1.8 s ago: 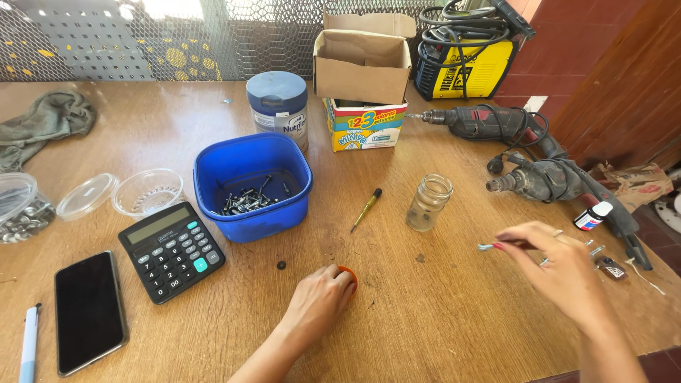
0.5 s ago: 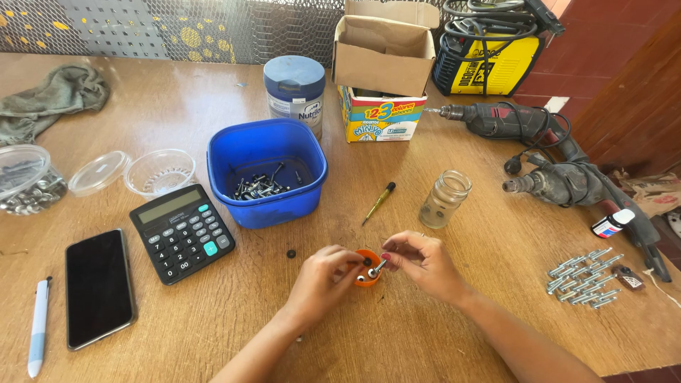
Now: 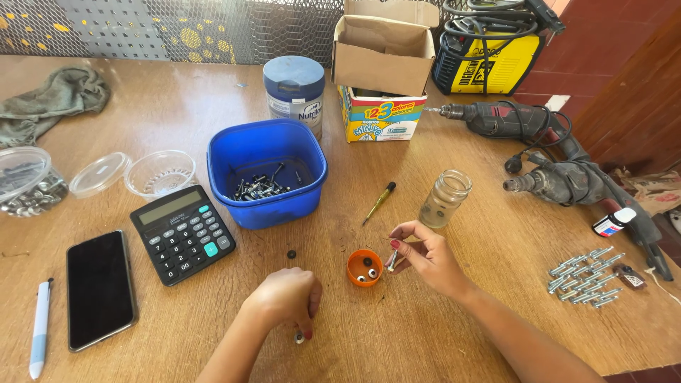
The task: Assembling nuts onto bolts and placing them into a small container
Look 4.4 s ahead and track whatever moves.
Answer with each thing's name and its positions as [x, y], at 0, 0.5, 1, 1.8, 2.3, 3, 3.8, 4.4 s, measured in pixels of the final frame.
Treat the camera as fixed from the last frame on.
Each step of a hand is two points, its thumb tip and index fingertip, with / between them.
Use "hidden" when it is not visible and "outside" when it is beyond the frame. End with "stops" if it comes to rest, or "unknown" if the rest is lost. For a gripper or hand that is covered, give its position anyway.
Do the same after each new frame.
silver bolt: [393, 259] [396, 257] [396, 262] [370, 262] stops
metal and rubber washer nut: [299, 338] hidden hidden [361, 262] stops
left hand: [303, 341]/[306, 317] [297, 348]/[297, 319] [313, 309]/[321, 310] [365, 267]/[370, 255] [368, 271]/[368, 255] [368, 270]/[369, 255] [368, 273]/[369, 259] [363, 268]/[365, 253]
right hand: [393, 247]/[391, 240] [397, 243]/[393, 237] [392, 247]/[392, 235] [379, 269]/[369, 255] [380, 268]/[377, 256] [388, 265]/[384, 255] [387, 264]/[383, 270] [384, 268]/[378, 257]

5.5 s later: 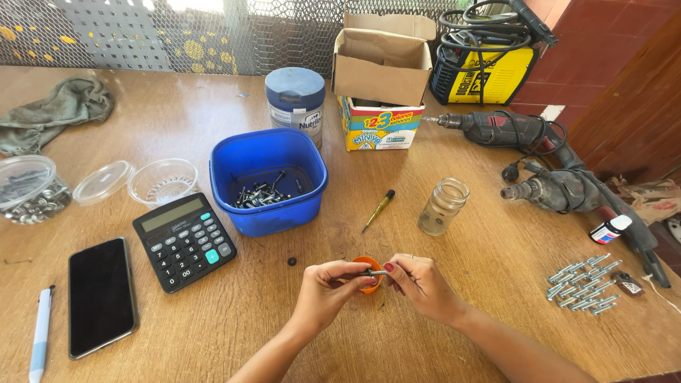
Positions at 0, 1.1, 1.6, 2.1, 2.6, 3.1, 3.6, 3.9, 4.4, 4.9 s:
right hand: [387, 267]/[391, 285] [379, 278]/[377, 259] [388, 269]/[387, 285] [383, 276]/[380, 263] [387, 270]/[390, 291] [383, 275]/[379, 265] [386, 270]/[391, 292] [382, 276]/[379, 262] [387, 272]/[388, 286] [381, 277]/[380, 265]

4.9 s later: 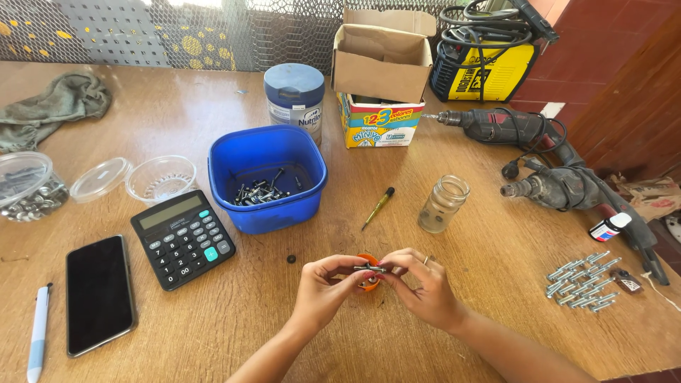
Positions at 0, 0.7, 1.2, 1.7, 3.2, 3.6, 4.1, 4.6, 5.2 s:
right hand: [382, 275]/[381, 264] [387, 277]/[378, 265] [387, 275]/[382, 271] [387, 274]/[378, 275] [385, 272]/[387, 289] [384, 275]/[380, 266] [385, 277]/[382, 272] [382, 278]/[377, 269] [386, 272]/[393, 295]

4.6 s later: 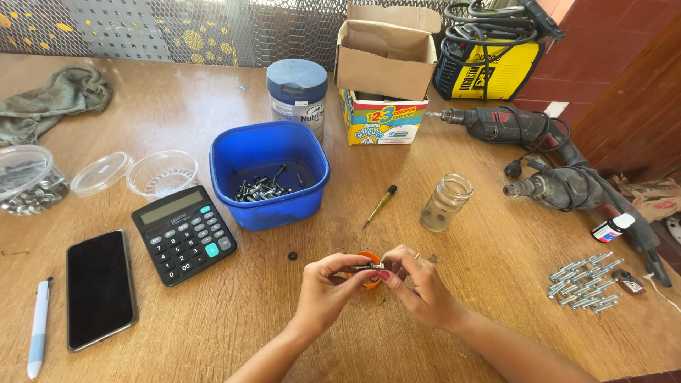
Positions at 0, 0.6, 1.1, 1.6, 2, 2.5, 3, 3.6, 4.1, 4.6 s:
metal and rubber washer nut: [372, 266] [376, 273] [375, 271] [376, 271] [377, 274] [377, 271] [381, 278] [379, 274] [378, 279] [376, 268]
left hand: [376, 275]/[373, 264] [380, 281]/[377, 269] [376, 280]/[375, 268] [377, 278]/[376, 266] [381, 283]/[379, 271] [378, 280]/[377, 267] [383, 286]/[382, 275] [380, 282]/[379, 270] [383, 287]/[380, 276] [375, 276]/[378, 255]
right hand: [384, 275]/[379, 267] [388, 270]/[394, 293] [389, 276]/[381, 270] [387, 277]/[382, 270] [389, 277]/[384, 275] [387, 280]/[380, 273] [387, 272]/[397, 300] [386, 277]/[378, 277] [391, 268]/[389, 286] [385, 280]/[367, 281]

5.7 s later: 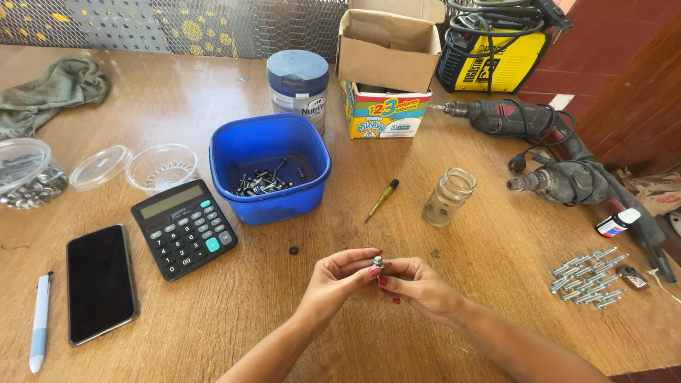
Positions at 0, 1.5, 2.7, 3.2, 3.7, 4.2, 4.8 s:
silver bolt: [378, 266] [378, 271] [380, 273] [285, 188] hidden hidden hidden
left hand: [377, 270]/[380, 253] [376, 273]/[380, 254] [378, 276]/[381, 257] [311, 216]/[305, 195] [281, 216]/[263, 178] [377, 306]/[380, 287] [354, 288]/[377, 272]
right hand: [381, 283]/[370, 277] [384, 283]/[369, 276] [377, 293]/[386, 281] [372, 281]/[369, 279] [374, 278]/[370, 274] [446, 251]/[447, 241] [559, 287]/[556, 274]

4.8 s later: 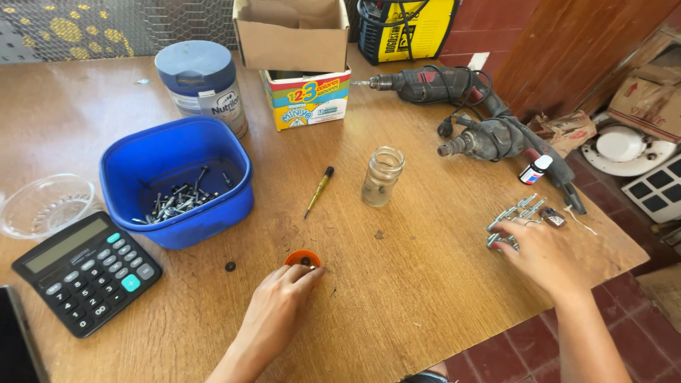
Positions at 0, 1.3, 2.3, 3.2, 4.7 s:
silver bolt: hidden [498, 236] [327, 257] [317, 264] [317, 270]
left hand: [303, 293]/[323, 271] [308, 270]/[304, 263] [309, 273]/[305, 254] [313, 277]/[308, 261] [320, 282]/[314, 270]
right hand: [496, 245]/[492, 232] [496, 236]/[500, 231] [331, 266]/[318, 246] [329, 269]/[318, 256] [329, 261]/[334, 282]

